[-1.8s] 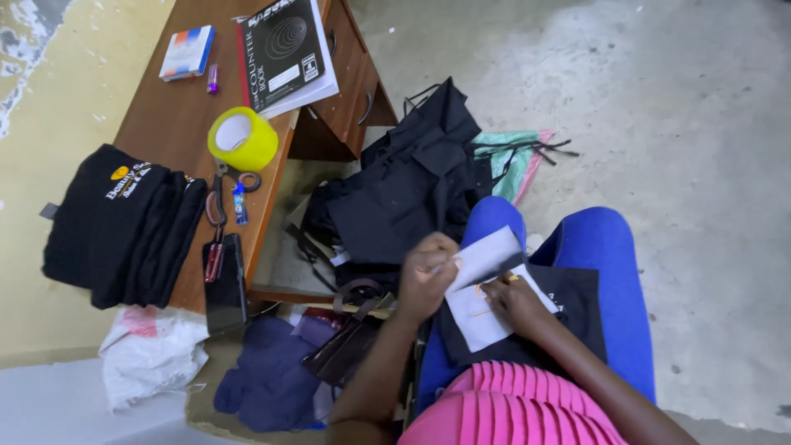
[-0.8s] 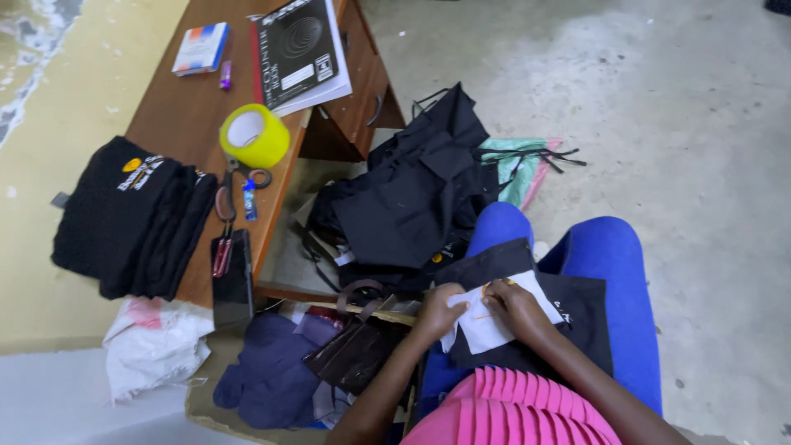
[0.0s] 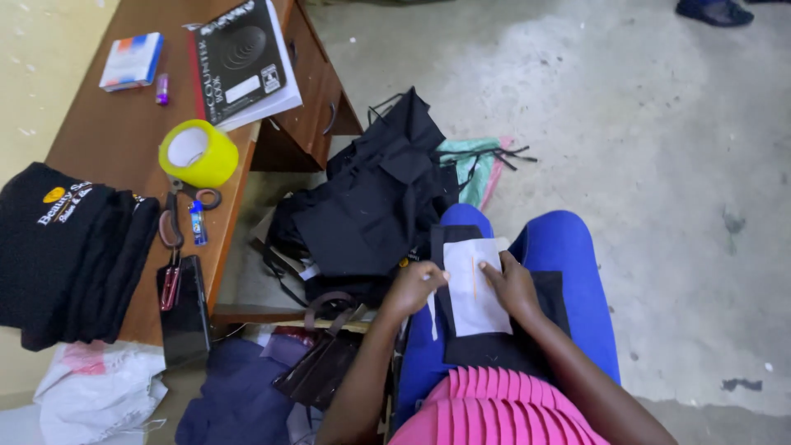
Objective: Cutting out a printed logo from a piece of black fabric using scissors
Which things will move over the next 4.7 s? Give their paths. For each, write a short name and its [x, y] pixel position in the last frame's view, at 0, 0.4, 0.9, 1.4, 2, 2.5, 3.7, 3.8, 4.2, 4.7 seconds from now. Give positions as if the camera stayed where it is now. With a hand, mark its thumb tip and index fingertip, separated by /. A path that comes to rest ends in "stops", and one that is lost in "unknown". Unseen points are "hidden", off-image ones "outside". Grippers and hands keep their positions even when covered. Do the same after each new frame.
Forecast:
black logo fabric piece with white backing: [472, 290] [466, 292] [470, 286] [471, 290] [486, 251] [474, 263] [477, 282] [474, 282] [488, 284] [476, 281]
white backing strips: [431, 309] [432, 309] [438, 316] [433, 312] [428, 307] [424, 310] [434, 272] [430, 274] [428, 271] [304, 262]
left hand: [447, 278]/[444, 281] [454, 281]/[448, 284] [462, 271]/[460, 268] [475, 285]/[470, 286] [440, 284]/[441, 278] [449, 295]/[441, 295] [455, 244]/[452, 251] [453, 245]/[450, 252] [426, 235]/[432, 253] [257, 266]/[251, 278]
right hand: [481, 264]/[493, 267] [470, 270]/[469, 257] [460, 277]/[471, 272] [459, 271]/[472, 270] [510, 244]/[510, 234] [552, 247]/[502, 239] [508, 279]/[504, 277] [499, 284]/[494, 280] [447, 293]/[463, 292] [446, 320]/[457, 318]

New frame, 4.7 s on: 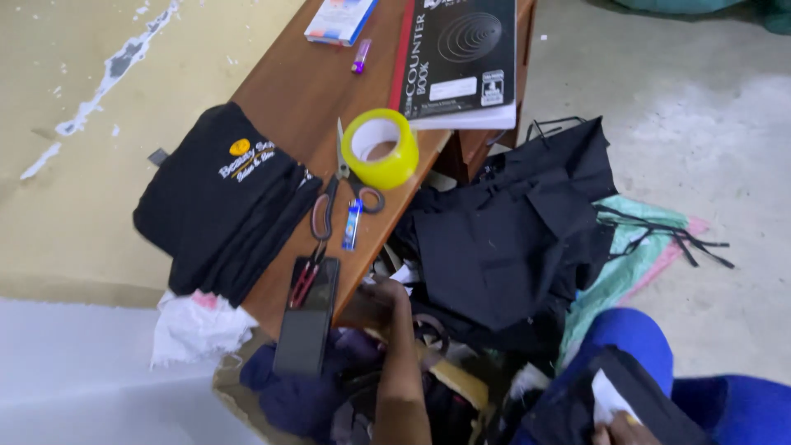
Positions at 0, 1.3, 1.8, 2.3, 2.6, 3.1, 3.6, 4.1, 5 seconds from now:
black logo fabric piece with white backing: [612, 398] [572, 351] [581, 391] [600, 380] [737, 410] [558, 374] [573, 370] [571, 373] [580, 377]
large scissors: [340, 188] [340, 188] [331, 187] [322, 166] [320, 199] [516, 414] [504, 437] [513, 411] [521, 362]
blue lighter: [352, 225] [332, 194] [336, 217] [340, 237] stops
left hand: [364, 270]/[353, 279] [332, 198]/[316, 193] [337, 203]/[315, 199] [352, 176]/[332, 170] [327, 232]/[324, 224] [512, 401]/[521, 412] outside [502, 438]/[499, 441] [522, 389]/[515, 394]
right hand: [557, 427]/[571, 429] [488, 365]/[496, 374] [578, 370]/[581, 396] [635, 371]/[626, 380] [774, 417]/[753, 407] [557, 365]/[552, 369] [581, 362]/[571, 375] [574, 364]/[569, 384] [566, 378]/[563, 377]

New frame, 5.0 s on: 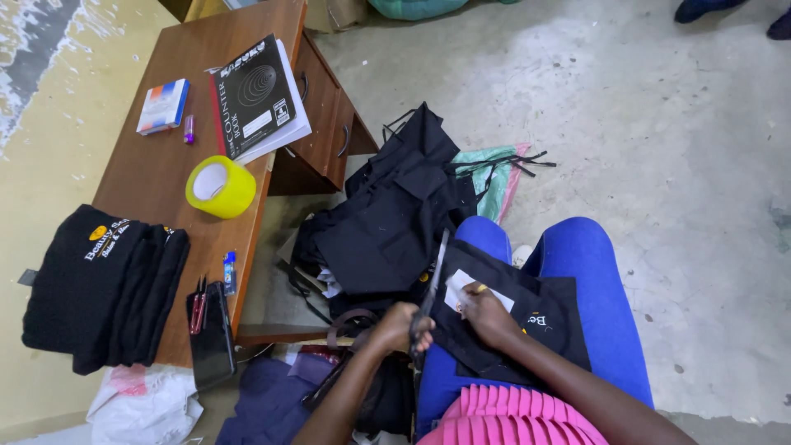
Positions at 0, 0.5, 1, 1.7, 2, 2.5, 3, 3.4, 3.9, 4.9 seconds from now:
black logo fabric piece with white backing: [476, 299] [477, 303] [476, 306] [471, 293] [500, 281] [482, 289] [476, 292] [477, 290] [478, 289] [565, 237]
large scissors: [426, 309] [423, 318] [360, 301] [385, 306] [399, 307] [439, 357] [439, 354] [443, 344] [431, 328] [462, 365]
crumpled white backing scraps: hidden [521, 277] [522, 289] [506, 305] hidden hidden hidden hidden hidden hidden
left hand: [434, 330]/[431, 337] [435, 344]/[431, 340] [380, 327]/[377, 323] [401, 335]/[398, 331] [410, 345]/[410, 335] [438, 389]/[438, 394] [440, 380]/[437, 388] [446, 369]/[443, 379] [418, 356]/[410, 352] [449, 406]/[434, 393]
right hand: [464, 305]/[466, 306] [524, 274]/[526, 274] [513, 287]/[517, 283] [505, 305]/[500, 300] [486, 299]/[490, 299] [468, 274]/[472, 289] [465, 293]/[473, 307] [461, 295]/[469, 310] [471, 293]/[468, 295] [537, 266]/[544, 275]

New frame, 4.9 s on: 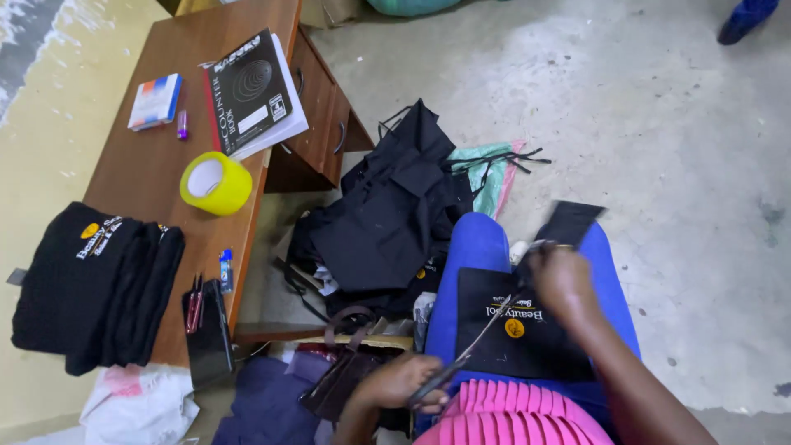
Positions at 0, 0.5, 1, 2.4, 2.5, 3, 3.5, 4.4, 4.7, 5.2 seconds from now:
black logo fabric piece with white backing: [560, 235] [475, 297] [468, 295] [476, 297] [473, 300] [480, 306] [483, 308] [465, 322] stops
large scissors: [460, 361] [428, 315] [431, 382] [448, 352] [452, 346] [434, 290] [462, 302] [402, 298] [433, 333] [422, 359]
crumpled white backing scraps: hidden hidden hidden hidden hidden [493, 300] [531, 293] hidden hidden hidden
left hand: [447, 402]/[432, 389] [439, 335]/[438, 346] [418, 420]/[411, 433] [447, 382]/[450, 391] [451, 373]/[454, 383] [445, 316]/[425, 312] [457, 322]/[449, 314] [426, 328]/[423, 324] [441, 359]/[434, 354] [423, 396]/[419, 395]
right hand: [533, 264]/[539, 272] [467, 302]/[475, 310] [472, 304]/[479, 311] [471, 313]/[484, 322] [469, 317]/[483, 323] [494, 291]/[488, 285] [528, 268]/[519, 282] [454, 303]/[452, 301] [451, 306]/[469, 308] [465, 310]/[470, 319]

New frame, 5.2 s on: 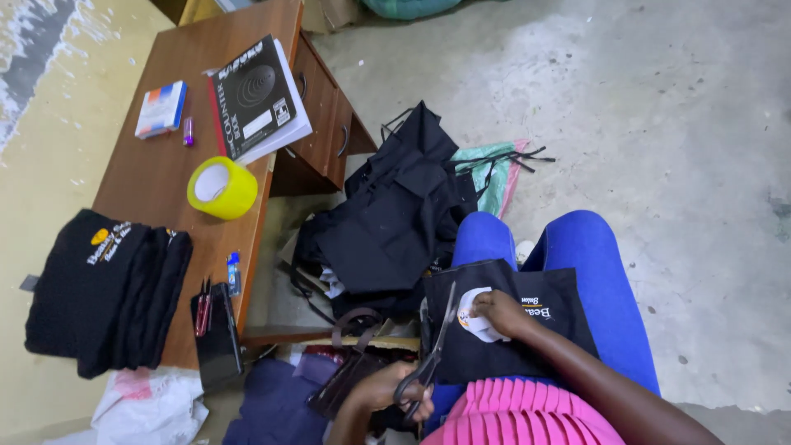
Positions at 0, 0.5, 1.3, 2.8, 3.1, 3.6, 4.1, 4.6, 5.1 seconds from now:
black logo fabric piece with white backing: [472, 321] [478, 324] [476, 325] [481, 327] [478, 324] [478, 319] [479, 321] [400, 350] [377, 412]
large scissors: [430, 358] [415, 360] [429, 374] [444, 273] [443, 275] [439, 272] [443, 278] [351, 304] [386, 298]
left hand: [432, 395]/[427, 395] [409, 395]/[410, 399] [416, 412]/[419, 413] [460, 297]/[443, 288] [456, 295]/[438, 283] [455, 292]/[443, 281] [448, 300]/[438, 292] [353, 337]/[348, 330] [391, 312]/[392, 312]
right hand: [472, 308]/[477, 317] [450, 293]/[475, 297] [472, 309]/[486, 321] [509, 286]/[510, 294] [509, 292]/[508, 293] [498, 308]/[498, 312] [506, 283]/[513, 290] [505, 278]/[512, 284] [499, 286]/[492, 282]

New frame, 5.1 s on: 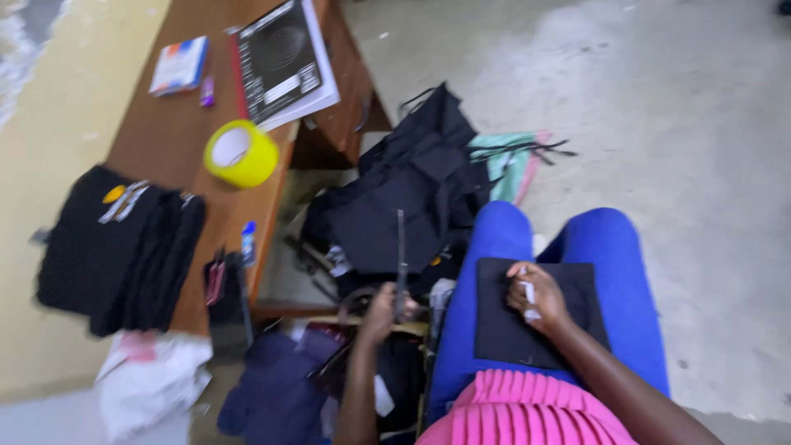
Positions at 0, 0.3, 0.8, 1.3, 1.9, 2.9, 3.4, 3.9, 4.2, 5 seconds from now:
black logo fabric piece: [531, 315] [531, 315] [531, 315] [531, 315] [531, 315] [538, 321] [573, 325] stops
large scissors: [400, 278] [537, 279] [533, 260] [301, 223] [205, 142] [226, 151] stops
red thread snips: [215, 279] [215, 279] [215, 279] [215, 279] [215, 279] [208, 267] [471, 290] [570, 345] [574, 347] [567, 350]
left hand: [403, 292]/[404, 293] [522, 312]/[506, 295] [511, 292]/[502, 277] [317, 252]/[298, 248] [211, 160]/[200, 162] [204, 270]/[207, 271] [471, 306]/[478, 277] [567, 353]/[577, 323] stops
right hand: [518, 276]/[511, 271] [538, 264]/[530, 264] [519, 274]/[517, 273] [569, 260]/[560, 296] [532, 281]/[529, 297] [532, 290]/[536, 285] [589, 314]/[576, 316] [619, 329]/[582, 314] [619, 329]/[581, 314] [612, 328]/[574, 316]

